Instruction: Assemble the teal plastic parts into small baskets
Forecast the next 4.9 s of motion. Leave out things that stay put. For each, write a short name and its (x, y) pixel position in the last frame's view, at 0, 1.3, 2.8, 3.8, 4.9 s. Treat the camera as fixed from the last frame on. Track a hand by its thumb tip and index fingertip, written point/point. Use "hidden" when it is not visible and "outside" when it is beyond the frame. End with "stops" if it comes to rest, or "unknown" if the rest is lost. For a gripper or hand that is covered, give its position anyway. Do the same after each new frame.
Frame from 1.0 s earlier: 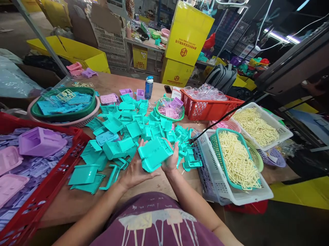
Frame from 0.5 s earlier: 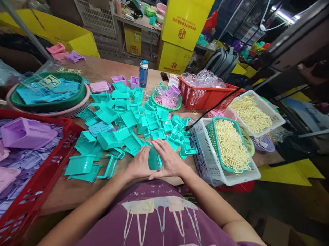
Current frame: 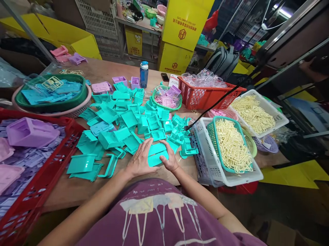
teal plastic basket assembly: (157, 154) (164, 166) (150, 160) (151, 161) (150, 163)
left hand: (157, 165)/(155, 142) (164, 174)/(170, 150) (153, 166)/(151, 146) (145, 134)/(150, 152) (123, 128)/(149, 155)
right hand: (159, 158)/(160, 142) (165, 171)/(166, 153) (148, 159)/(148, 148) (166, 135)/(164, 147) (161, 146)/(167, 152)

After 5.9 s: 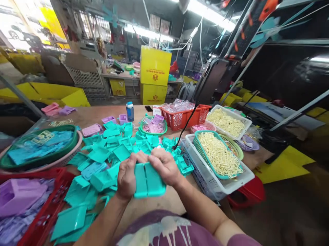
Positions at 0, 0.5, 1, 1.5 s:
teal plastic basket assembly: (148, 180) (151, 196) (151, 193) (151, 190)
left hand: (136, 156)/(142, 175) (122, 164)/(150, 186) (123, 162)/(150, 183) (123, 161)/(149, 181)
right hand: (149, 159)/(159, 169) (159, 176)/(169, 182) stops

